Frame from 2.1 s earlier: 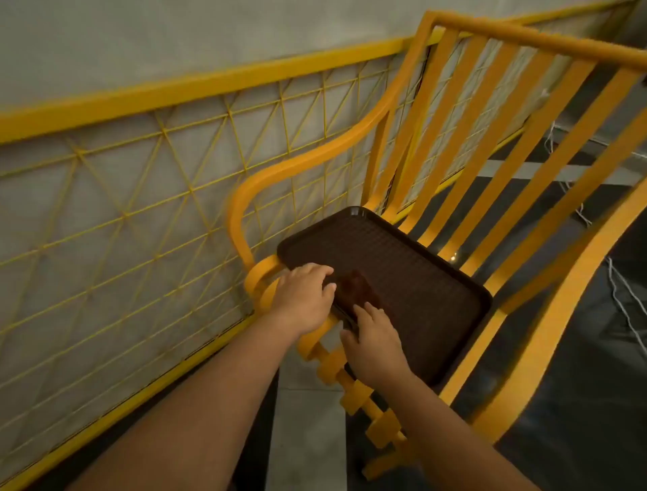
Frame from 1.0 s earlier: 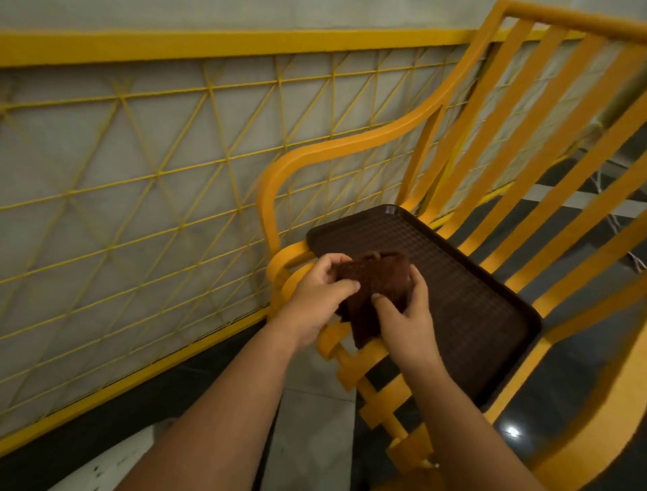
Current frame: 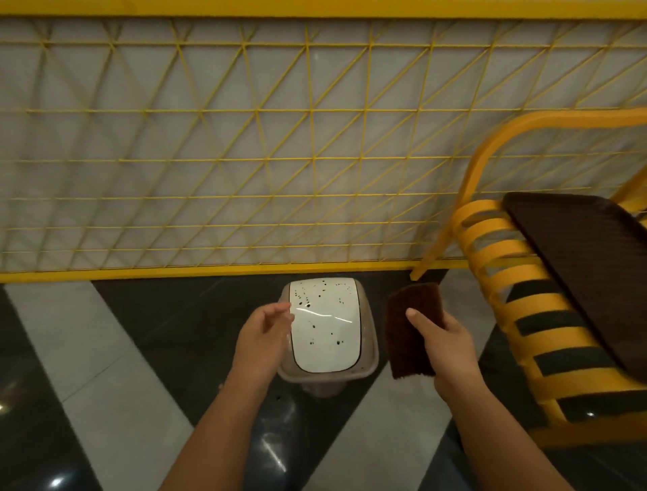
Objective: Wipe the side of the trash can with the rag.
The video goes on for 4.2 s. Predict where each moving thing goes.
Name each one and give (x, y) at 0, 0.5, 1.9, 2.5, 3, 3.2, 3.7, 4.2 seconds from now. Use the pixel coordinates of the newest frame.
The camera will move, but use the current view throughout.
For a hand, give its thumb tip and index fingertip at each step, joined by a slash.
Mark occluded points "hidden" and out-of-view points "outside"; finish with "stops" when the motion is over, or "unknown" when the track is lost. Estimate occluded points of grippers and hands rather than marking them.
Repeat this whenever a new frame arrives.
dark brown rag: (412, 329) (394, 338) (370, 364) (374, 363) (359, 370) (364, 367) (379, 372) (376, 365)
left hand: (291, 313)/(291, 304) (298, 353)/(283, 331) (330, 377)/(333, 374) (329, 374)/(326, 370) (330, 375)/(328, 370) (328, 376)/(328, 372) (327, 374)/(324, 368) (325, 373)/(321, 365)
right hand: (410, 308)/(417, 302) (399, 324)/(399, 317) (361, 386)/(351, 370) (374, 403)/(364, 380) (358, 414)/(346, 386) (367, 412)/(353, 384) (376, 371)/(377, 347) (371, 354)/(370, 331)

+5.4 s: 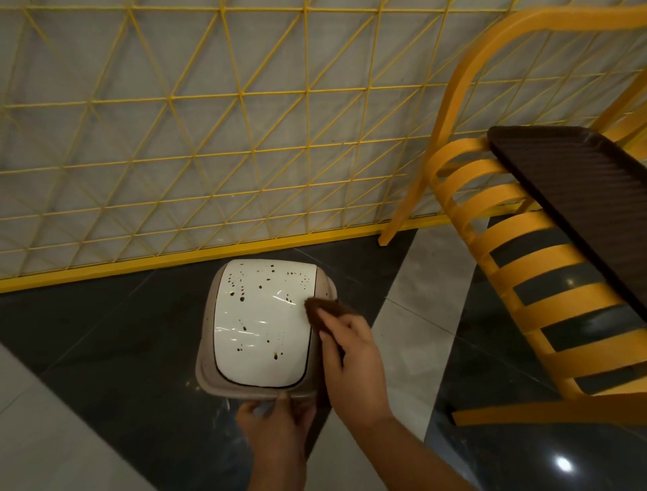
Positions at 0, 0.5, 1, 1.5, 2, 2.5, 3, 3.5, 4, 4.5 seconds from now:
dark brown rag: (326, 314) (327, 361) (327, 404) (333, 376) (333, 348) (328, 380) (321, 364) (324, 367) (301, 328) (313, 389)
beige trash can with white swing lid: (265, 328) (266, 327) (263, 323) (263, 324) (264, 322) (256, 320) stops
left hand: (292, 388)/(272, 382) (291, 387)/(265, 377) (272, 380)/(245, 370) (272, 382)/(246, 370) (270, 381)/(244, 370) (259, 383)/(255, 377) (266, 385)/(246, 374) (253, 387)/(242, 376) (255, 385)/(221, 348) (248, 384)/(218, 346)
right hand: (324, 330)/(318, 303) (332, 342)/(327, 314) (325, 368)/(314, 356) (336, 332)/(321, 333) (339, 308)/(328, 304) (338, 351)/(332, 337) (327, 334)/(325, 320) (325, 339)/(324, 335) (307, 299)/(304, 289) (313, 361)/(306, 351)

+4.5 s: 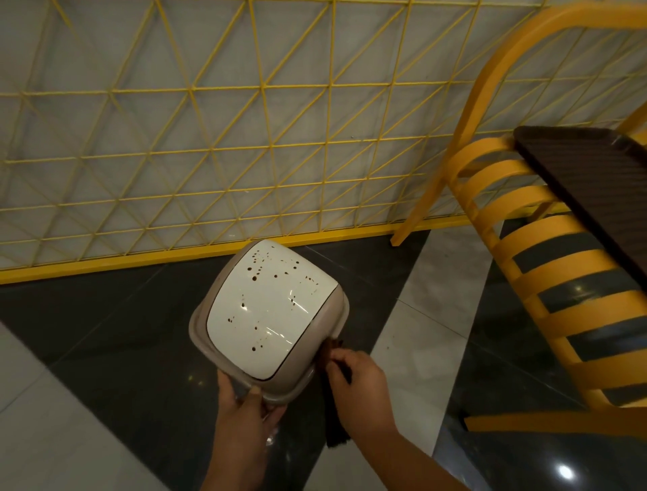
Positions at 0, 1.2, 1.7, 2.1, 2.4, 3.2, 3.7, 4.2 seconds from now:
dark brown rag: (329, 390) (331, 371) (363, 367) (340, 399) (338, 382) (357, 397) (325, 381) (322, 398)
beige trash can with white swing lid: (270, 318) (275, 318) (285, 325) (274, 329) (266, 327) (262, 319) (263, 317) (272, 323)
left hand: (262, 383)/(232, 343) (262, 378)/(237, 341) (246, 383)/(235, 344) (289, 402)/(281, 383) (293, 385)/(274, 368) (277, 383)/(254, 371) (277, 383)/(246, 367) (257, 384)/(239, 376)
right hand: (328, 362)/(322, 351) (345, 334)/(338, 331) (361, 328)/(360, 331) (347, 367)/(348, 359) (342, 351)/(333, 335) (364, 362)/(358, 361) (330, 345)/(334, 336) (327, 359)/(323, 373)

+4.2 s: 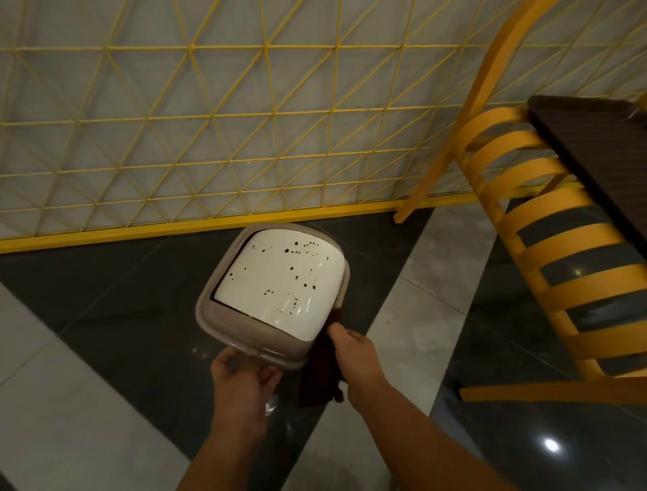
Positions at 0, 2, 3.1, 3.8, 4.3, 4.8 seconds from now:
dark brown rag: (322, 364) (315, 374) (343, 351) (344, 324) (329, 375) (343, 322)
beige trash can with white swing lid: (275, 293) (285, 304) (278, 302) (275, 302) (276, 299) (278, 297)
left hand: (259, 350)/(242, 342) (286, 369)/(283, 363) (268, 356)/(239, 343) (279, 356)/(257, 344) (278, 351)/(261, 341) (279, 349)/(263, 341)
right hand: (328, 328)/(324, 341) (337, 347)/(330, 356) (347, 315)/(340, 317) (348, 290)/(352, 292) (334, 337)/(340, 339) (346, 295)/(347, 297)

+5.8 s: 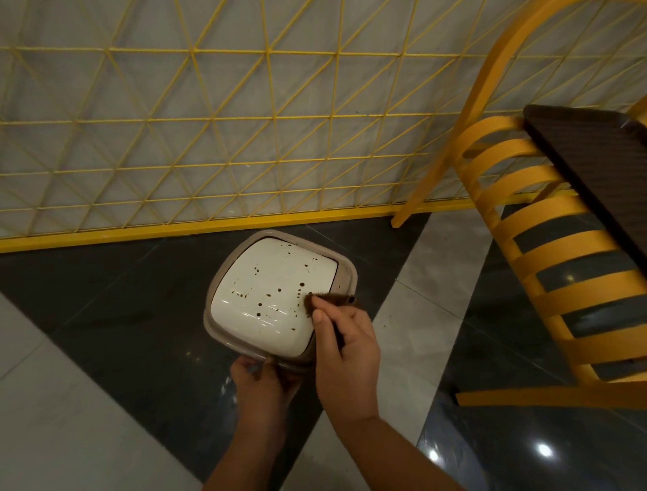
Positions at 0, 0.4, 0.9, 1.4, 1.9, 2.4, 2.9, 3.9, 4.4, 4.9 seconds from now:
dark brown rag: (326, 306) (352, 311) (330, 382) (307, 408) (351, 370) (315, 331) (333, 344) (351, 353) (333, 400) (358, 374)
beige trash can with white swing lid: (279, 300) (278, 300) (279, 300) (280, 298) (279, 299) (275, 300) (286, 314) stops
left hand: (276, 357)/(269, 341) (275, 357)/(262, 345) (276, 353)/(261, 344) (284, 357)/(267, 343) (260, 351)/(250, 346) (261, 359)/(237, 333) (244, 362)/(242, 330) (279, 365)/(259, 331) (300, 360)/(205, 322) (276, 358)/(192, 298)
right hand: (317, 314)/(315, 295) (353, 255)/(346, 251) (338, 331)/(334, 331) (316, 368)/(314, 366) (374, 340)/(370, 340) (325, 320)/(321, 293) (348, 328)/(343, 306) (356, 314)/(353, 307) (337, 362)/(327, 346) (354, 349)/(341, 337)

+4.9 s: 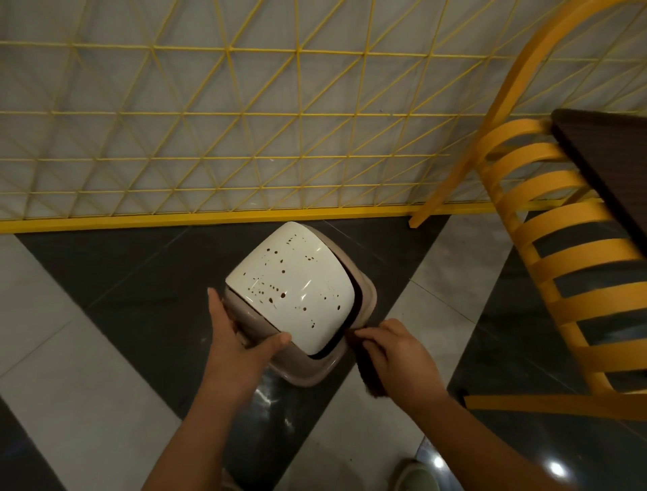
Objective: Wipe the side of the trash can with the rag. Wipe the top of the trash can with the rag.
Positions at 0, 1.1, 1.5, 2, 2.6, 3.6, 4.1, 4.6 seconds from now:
dark brown rag: (367, 364) (372, 357) (360, 291) (364, 287) (328, 272) (303, 274) (297, 268) (299, 263)
beige trash can with white swing lid: (300, 302) (296, 311) (296, 305) (289, 308) (281, 310) stops
left hand: (290, 341)/(216, 280) (251, 327)/(221, 271) (274, 337)/(237, 258) (262, 338)/(239, 249) (254, 338)/(245, 246) stops
right hand: (364, 340)/(352, 328) (374, 327)/(368, 320) (358, 269)/(356, 258) (359, 274)/(362, 250) (299, 278)/(295, 260) (263, 312)/(253, 289) (275, 316)/(257, 298) (275, 298)/(261, 279)

